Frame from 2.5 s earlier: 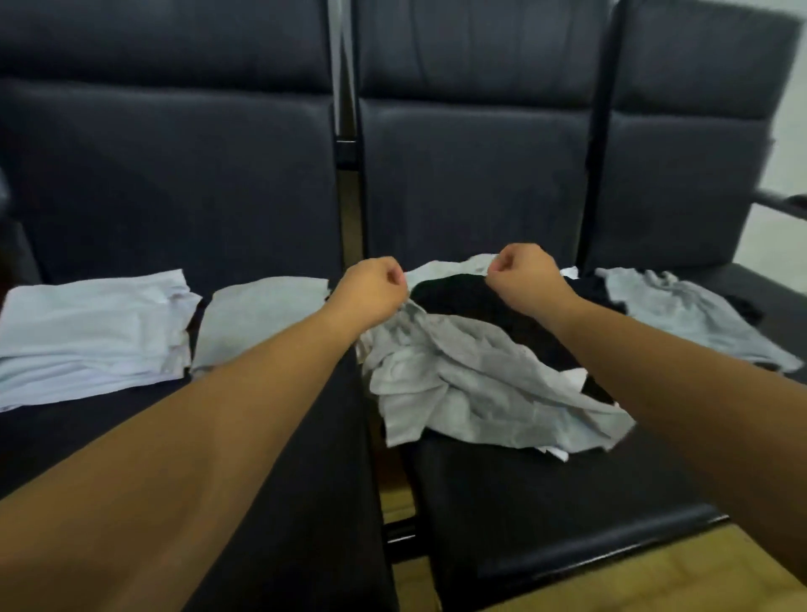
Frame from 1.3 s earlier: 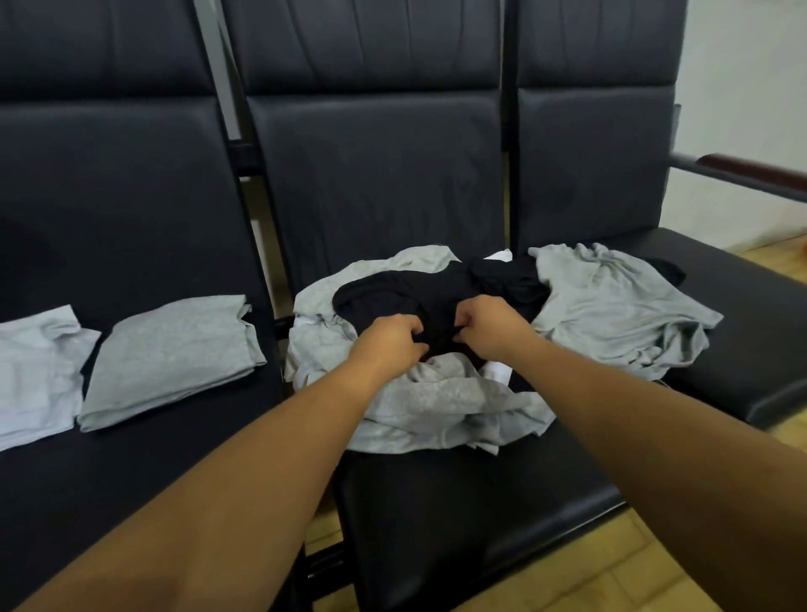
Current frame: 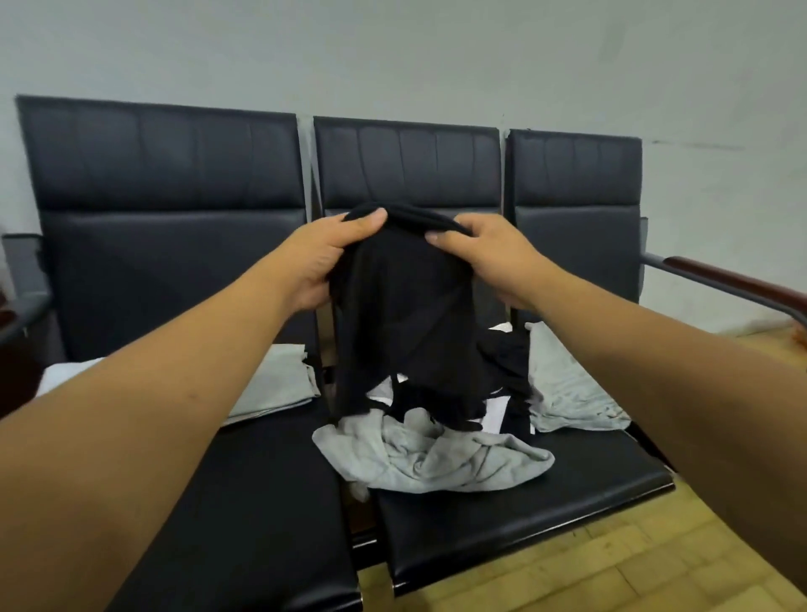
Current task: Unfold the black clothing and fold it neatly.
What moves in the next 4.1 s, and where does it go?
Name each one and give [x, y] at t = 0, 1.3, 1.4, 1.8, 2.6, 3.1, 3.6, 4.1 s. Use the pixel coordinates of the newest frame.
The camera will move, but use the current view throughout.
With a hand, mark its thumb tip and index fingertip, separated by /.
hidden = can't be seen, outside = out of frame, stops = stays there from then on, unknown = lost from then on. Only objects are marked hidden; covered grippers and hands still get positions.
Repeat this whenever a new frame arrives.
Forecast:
black shirt: [406, 315] [206, 438] [195, 459] [191, 468] [115, 258] [157, 490] [194, 479] [200, 480]
left hand: [391, 220]/[404, 228] [63, 415]/[64, 419] [39, 428]/[38, 431] [1, 425]/[18, 440] outside [40, 600]/outside [76, 400]/[67, 406] [92, 397]/[59, 410]
right hand: [424, 235]/[434, 254] [303, 351]/[308, 340] [310, 375]/[313, 372] [314, 363]/[311, 379] [295, 196]/[290, 203] [282, 480]/[300, 475] [291, 380]/[300, 368] [299, 379]/[306, 381]

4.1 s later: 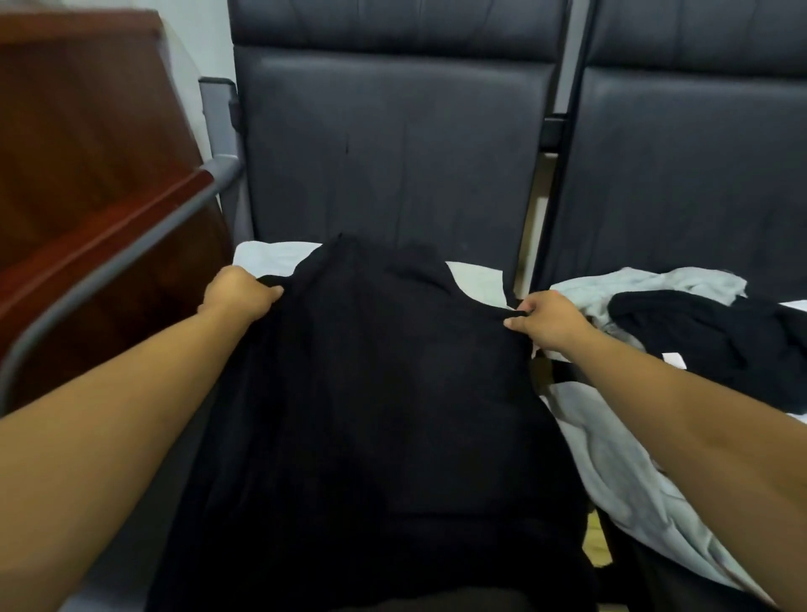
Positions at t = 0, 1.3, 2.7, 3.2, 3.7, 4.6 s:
black shirt: [385, 416] [428, 539] [413, 190] [306, 517] outside [357, 461]
left hand: [283, 289]/[253, 296] outside outside outside [10, 528]/outside [169, 401]/[146, 416]
right hand: [505, 321]/[518, 327] outside outside [767, 356]/[690, 316] [600, 474]/[575, 463] [530, 383]/[542, 383]

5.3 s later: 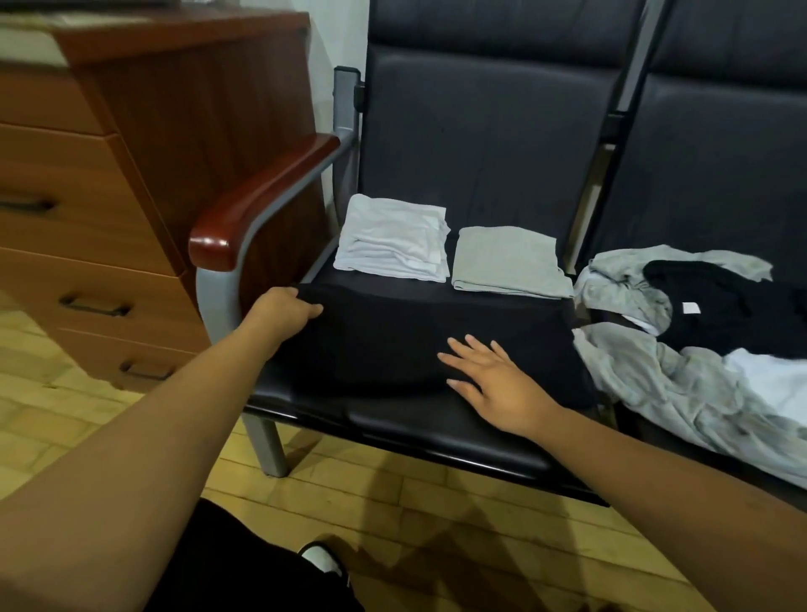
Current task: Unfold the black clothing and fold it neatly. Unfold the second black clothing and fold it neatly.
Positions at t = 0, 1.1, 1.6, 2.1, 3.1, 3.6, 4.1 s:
black shirt: [422, 347] [476, 359] [489, 330] [533, 273] [546, 251] stops
left hand: [324, 306]/[298, 295] [429, 307]/[407, 314] [491, 288]/[502, 294] [497, 248]/[508, 251] [499, 240]/[503, 244] [706, 317]/[695, 312] [710, 298]/[688, 305]
right hand: [452, 380]/[439, 350] [520, 344]/[528, 340] [535, 302]/[524, 334] [569, 253]/[555, 256] [626, 287]/[625, 285] [764, 355]/[768, 330] [788, 322]/[794, 330]

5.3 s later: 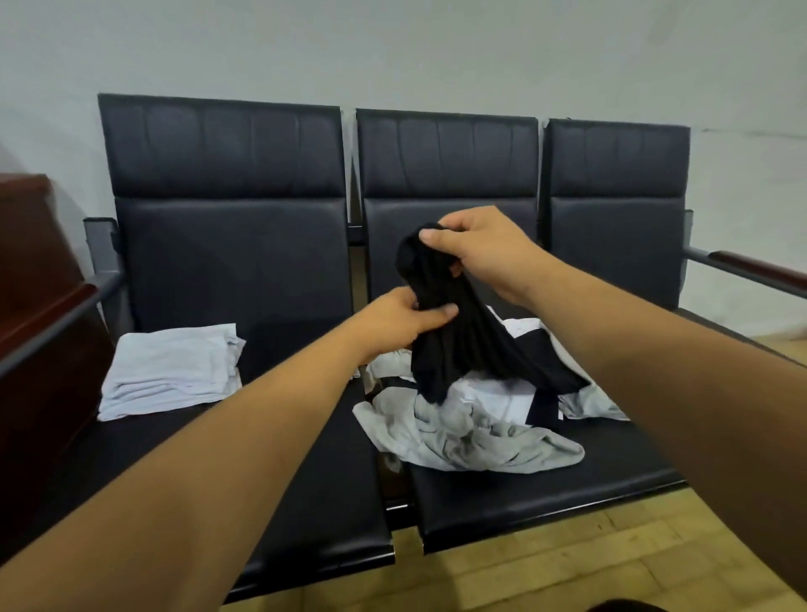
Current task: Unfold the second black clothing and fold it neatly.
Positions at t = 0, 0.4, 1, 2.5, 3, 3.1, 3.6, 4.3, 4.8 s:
black shirt: [460, 328] [407, 315] [326, 453] [303, 409] [249, 336] [245, 361] [283, 397] [244, 362] [231, 332]
left hand: [462, 314]/[452, 301] [377, 220]/[388, 229] [266, 374]/[288, 369] [148, 381]/[150, 373] [215, 221]/[227, 245] [247, 248]/[262, 277] [185, 304]/[213, 297] [8, 218]/[41, 221] outside
right hand: [420, 235]/[424, 252] [411, 299]/[412, 305] [281, 367]/[288, 365] [396, 299]/[386, 305] [255, 228]/[263, 231] [216, 294]/[221, 285] [311, 282]/[307, 291] [402, 243]/[401, 224] [416, 235]/[386, 218]

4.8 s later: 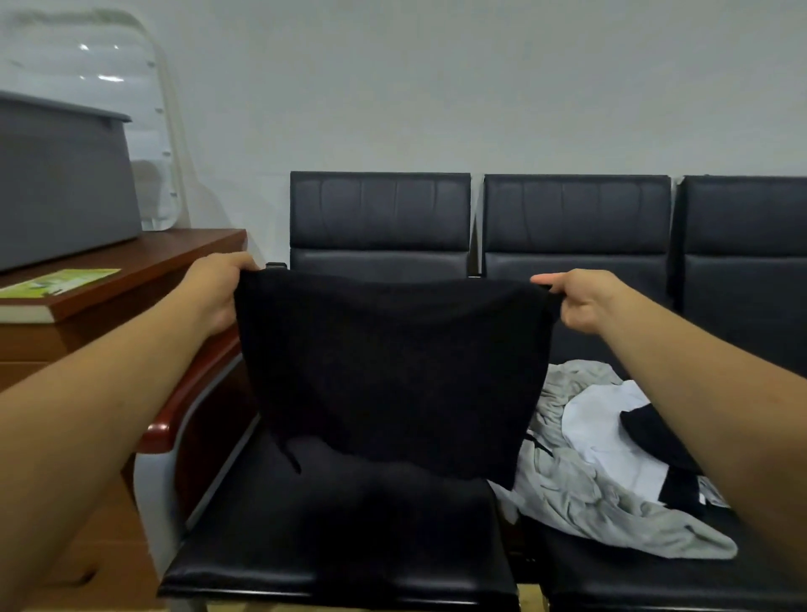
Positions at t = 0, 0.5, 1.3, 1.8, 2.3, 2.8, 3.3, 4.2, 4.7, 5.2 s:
black shirt: [397, 372] [380, 413] [375, 329] [373, 424] [372, 498] [363, 483] [357, 482] [362, 488] [414, 493] [412, 489]
left hand: [262, 272]/[262, 267] [251, 324]/[266, 307] [234, 263]/[232, 253] [222, 413]/[228, 413] [242, 477]/[252, 477] [250, 453]/[242, 458] [275, 458]/[213, 467] [319, 417]/[312, 418] [406, 410]/[399, 444] [377, 455]/[359, 466]
right hand: [555, 299]/[529, 284] [536, 341]/[526, 322] [518, 246]/[520, 248] [528, 368]/[522, 378] [508, 454]/[503, 466] [472, 432]/[468, 424] [410, 457]/[419, 441] [367, 482]/[364, 475] [428, 453]/[423, 464] [438, 466]/[455, 462]

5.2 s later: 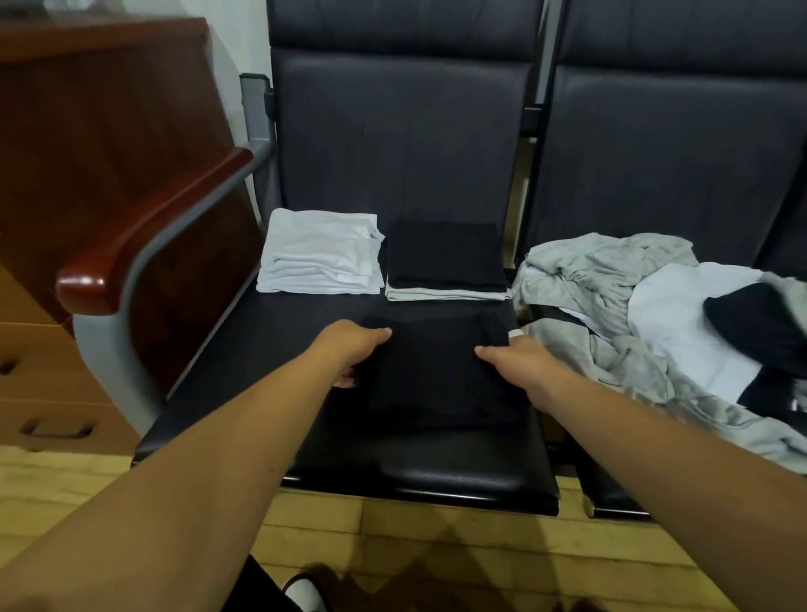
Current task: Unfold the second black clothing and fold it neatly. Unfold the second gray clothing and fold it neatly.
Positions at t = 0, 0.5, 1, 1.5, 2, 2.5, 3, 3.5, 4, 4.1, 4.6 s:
black shirt: [435, 372] [424, 324] [345, 271] [326, 232] [338, 232] stops
gray shirt: [643, 382] [643, 382] [643, 382] [643, 382] [643, 382] [643, 382] [638, 400] [675, 338] [499, 381] [469, 379] [463, 386]
left hand: [394, 332]/[370, 343] [413, 277]/[432, 286] [309, 244]/[314, 251] [296, 225]/[282, 213] [330, 234]/[332, 241] [602, 317]/[593, 318] [610, 374]/[587, 362] [664, 248]/[660, 251] [435, 280]/[443, 280] [394, 292]/[401, 287] [450, 331]/[425, 349]
right hand: [468, 349]/[486, 344] [461, 329]/[445, 331] [391, 238]/[408, 236] [355, 236]/[376, 229] [450, 251]/[458, 244] [690, 333]/[706, 337] [670, 363]/[680, 371] [738, 273]/[695, 283] [521, 371]/[507, 357] [508, 353]/[499, 361] [470, 308]/[459, 311]

